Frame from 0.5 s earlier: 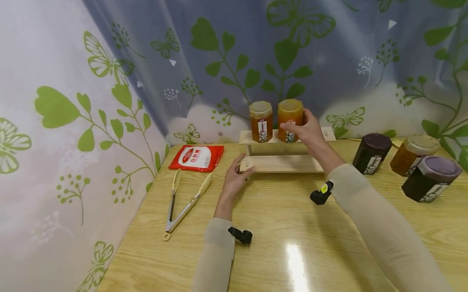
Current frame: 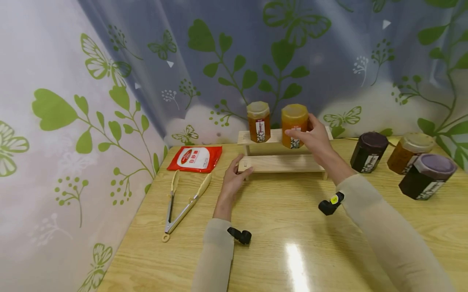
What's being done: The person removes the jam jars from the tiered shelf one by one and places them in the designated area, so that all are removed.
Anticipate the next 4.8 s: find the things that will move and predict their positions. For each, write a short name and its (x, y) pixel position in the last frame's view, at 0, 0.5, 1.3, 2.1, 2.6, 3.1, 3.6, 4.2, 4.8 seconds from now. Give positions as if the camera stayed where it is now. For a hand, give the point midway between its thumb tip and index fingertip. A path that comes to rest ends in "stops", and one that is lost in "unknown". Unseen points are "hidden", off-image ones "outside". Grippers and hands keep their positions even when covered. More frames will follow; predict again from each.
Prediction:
orange jam jar with yellow lid: (295, 127) (306, 133) (337, 150) (377, 173) (383, 179) (383, 178) (376, 180) stops
right hand: (289, 124) (299, 128) (329, 142) (366, 163) (372, 169) (376, 171) (376, 157) (347, 134) (306, 121)

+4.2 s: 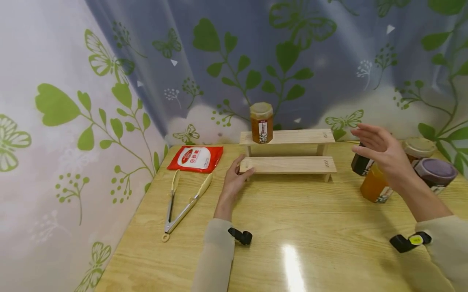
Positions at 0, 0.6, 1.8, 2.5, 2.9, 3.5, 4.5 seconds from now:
amber jam jar with pale lid: (262, 122) (262, 122) (262, 123) (267, 127) (277, 133) (296, 139) (378, 155)
right hand: (350, 136) (309, 123) (262, 121) (263, 127) (272, 131) (289, 135) (367, 149)

